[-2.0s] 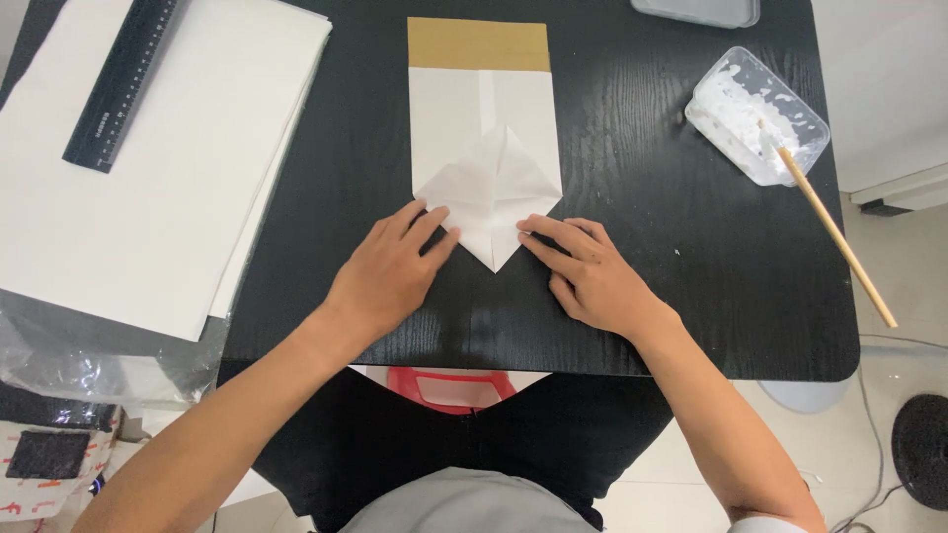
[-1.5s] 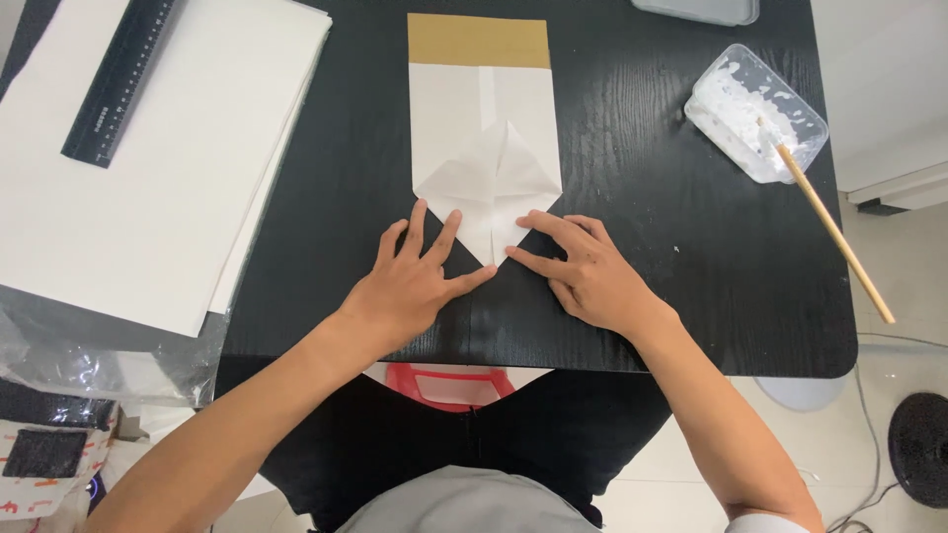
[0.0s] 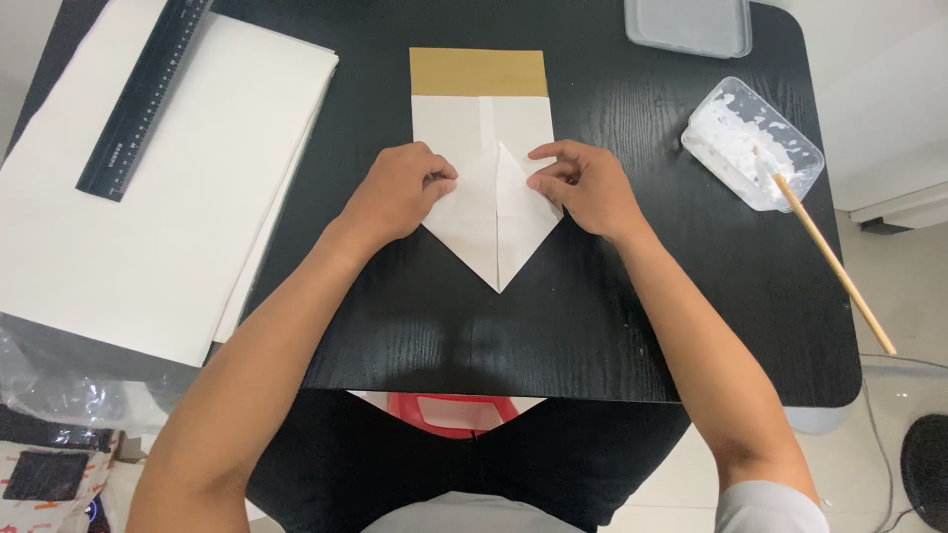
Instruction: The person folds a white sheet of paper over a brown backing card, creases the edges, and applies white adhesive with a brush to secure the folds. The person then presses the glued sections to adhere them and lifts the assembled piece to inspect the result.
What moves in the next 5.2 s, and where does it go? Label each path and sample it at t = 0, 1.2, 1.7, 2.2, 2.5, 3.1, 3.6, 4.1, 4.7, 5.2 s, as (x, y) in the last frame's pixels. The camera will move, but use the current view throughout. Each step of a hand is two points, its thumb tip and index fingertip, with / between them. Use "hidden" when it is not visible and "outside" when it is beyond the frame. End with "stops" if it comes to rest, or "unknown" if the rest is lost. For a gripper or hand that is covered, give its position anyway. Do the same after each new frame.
left hand: (448, 178)/(452, 177) (453, 180)/(459, 181) (468, 163)/(471, 164) (488, 148)/(497, 137) (486, 152)/(493, 139) (458, 183)/(467, 183) (455, 201)/(458, 209) (459, 208)/(473, 212) (461, 222)/(480, 223) (460, 201)/(462, 197)
right hand: (534, 183)/(531, 158) (530, 178)/(526, 162) (528, 179)/(526, 163) (530, 179)/(529, 165) (531, 178)/(530, 167) (533, 180)/(522, 173) (537, 201)/(521, 202) (537, 220)/(504, 225) (537, 225)/(510, 233) (714, 255)/(737, 237)

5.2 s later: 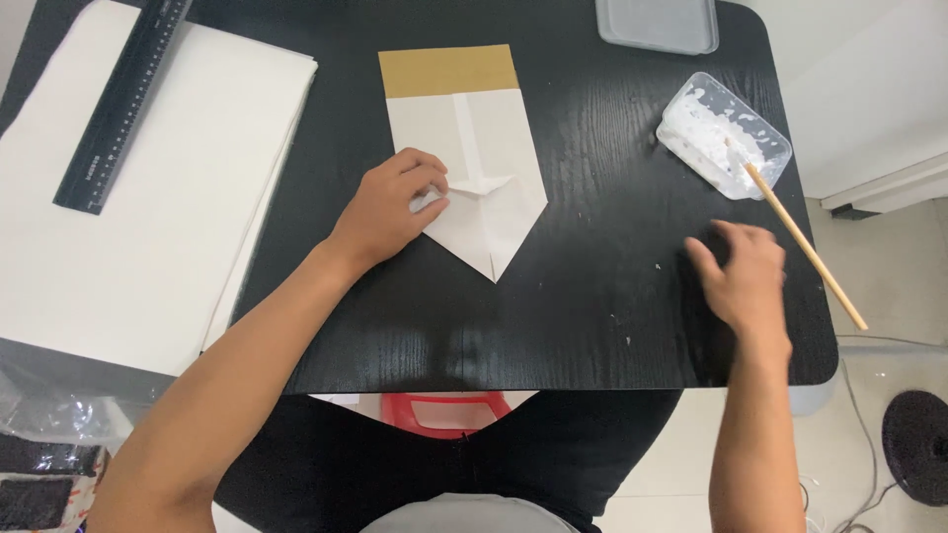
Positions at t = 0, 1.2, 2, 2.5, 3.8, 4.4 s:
wooden-handled glue brush: (800, 237) (649, 257) (588, 255) (573, 265) (806, 136) (806, 133)
left hand: (443, 200)/(446, 196) (436, 194)/(448, 166) stops
right hand: (692, 244)/(712, 226) (615, 241)/(600, 238) (550, 238)/(540, 224) (537, 242)/(526, 230) (768, 122)/(756, 122) (825, 132)/(804, 135)

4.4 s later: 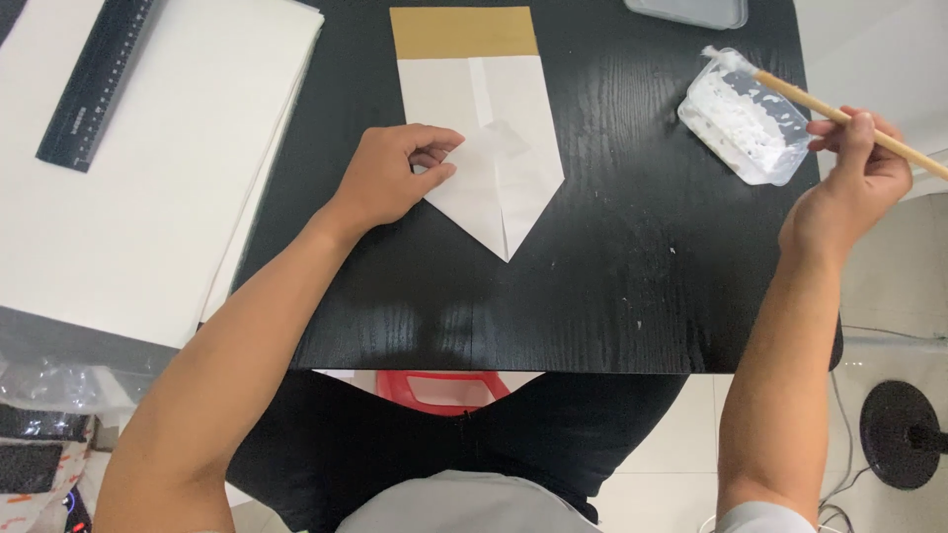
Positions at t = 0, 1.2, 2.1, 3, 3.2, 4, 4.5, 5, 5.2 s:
wooden-handled glue brush: (841, 117) (716, 101) (679, 145) (671, 151) (712, 150) (699, 165) (688, 157) (695, 158) (699, 156)
left hand: (450, 167)/(461, 143) (450, 168)/(464, 141) (447, 167)/(460, 139) (446, 169)/(459, 140) (446, 168)/(458, 141) (448, 173)/(464, 139) (473, 163)/(493, 115) stops
right hand: (865, 116)/(841, 118) (676, 92)/(654, 106) (615, 126)/(602, 145) (622, 119)/(605, 133) (663, 119)/(638, 128) (644, 133)/(626, 140) (645, 130)/(629, 136) (650, 130)/(633, 138) (655, 128)/(638, 138)

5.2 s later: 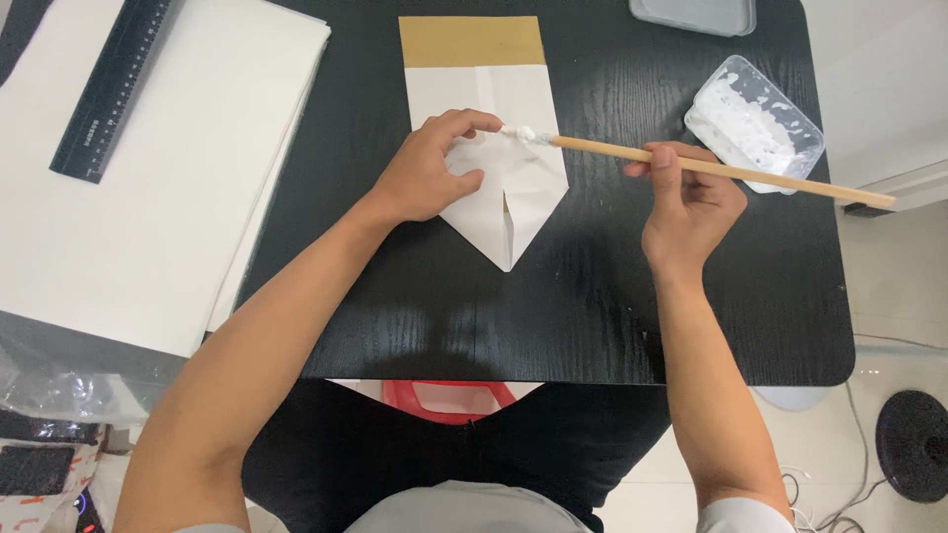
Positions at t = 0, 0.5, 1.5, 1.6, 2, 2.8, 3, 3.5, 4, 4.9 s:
wooden-handled glue brush: (702, 167) (702, 155) (856, 176) (842, 191) (804, 211) stops
left hand: (474, 175)/(500, 128) (470, 174)/(503, 128) (459, 173)/(477, 136) (458, 174)/(474, 137) (457, 172)/(471, 145) (457, 171)/(476, 149) (456, 178)/(473, 173) (473, 191)/(481, 200) (467, 177)/(466, 191) (478, 196)/(490, 202)
right hand: (659, 137)/(642, 147) (676, 132)/(652, 145) (831, 159)/(830, 154) (804, 182)/(822, 167) (927, 252)/(932, 219) (538, 175)/(530, 145) (535, 177)/(525, 171) (531, 194)/(518, 204) (529, 199)/(513, 207) (554, 185)/(528, 182)

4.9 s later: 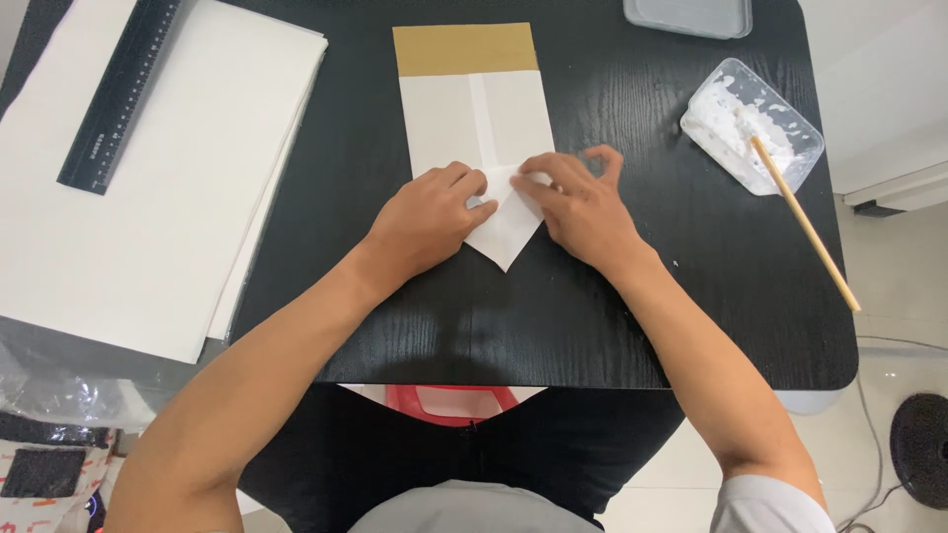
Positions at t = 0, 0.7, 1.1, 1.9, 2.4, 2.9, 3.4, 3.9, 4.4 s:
folded white paper bag with brown band: (481, 136) (481, 139) (479, 145) (480, 147) (483, 146) (485, 154) (482, 192) (489, 281) (494, 257)
left hand: (471, 203)/(484, 209) (471, 210)/(485, 210) (445, 249)/(459, 233) (436, 257)/(455, 246) (452, 274)/(481, 267) (462, 286)/(484, 267) (476, 363)/(475, 305) (463, 418)/(470, 404) (465, 354)/(489, 342)
right hand: (547, 191)/(521, 188) (539, 210)/(510, 208) (501, 278)/(482, 261) (513, 292)/(510, 267) (545, 285)/(517, 266) (545, 288)/(503, 259) (529, 346)/(520, 286) (529, 393)/(527, 399) (543, 356)/(529, 350)

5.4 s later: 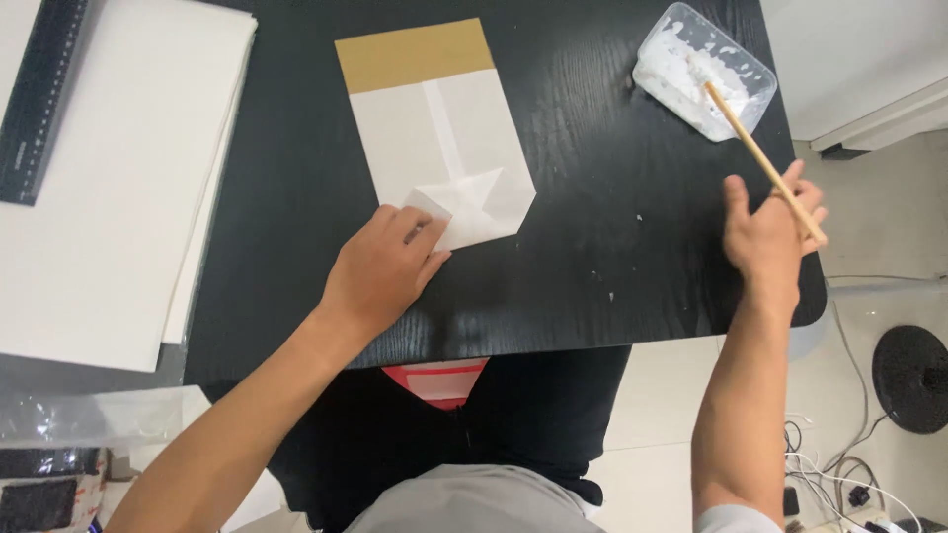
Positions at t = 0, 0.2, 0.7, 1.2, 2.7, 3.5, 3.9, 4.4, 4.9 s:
folded white paper bag with brown band: (440, 144) (439, 143) (446, 128) stops
wooden-handled glue brush: (758, 152) (799, 110) (840, 51) (827, 50) (661, 247) (660, 262) (662, 272) (666, 280) (673, 276)
left hand: (444, 254)/(442, 221) (440, 253)/(439, 246) (435, 251)/(438, 242) (431, 246)/(438, 229) (438, 244)/(432, 239) stops
right hand: (734, 180)/(800, 163) (796, 108)/(805, 97) (850, 52)/(841, 55) (800, 56)/(790, 57) (630, 238)/(625, 242) (625, 250)/(621, 257) (626, 258)/(622, 264) (620, 265)/(613, 267) (627, 254)/(622, 258)

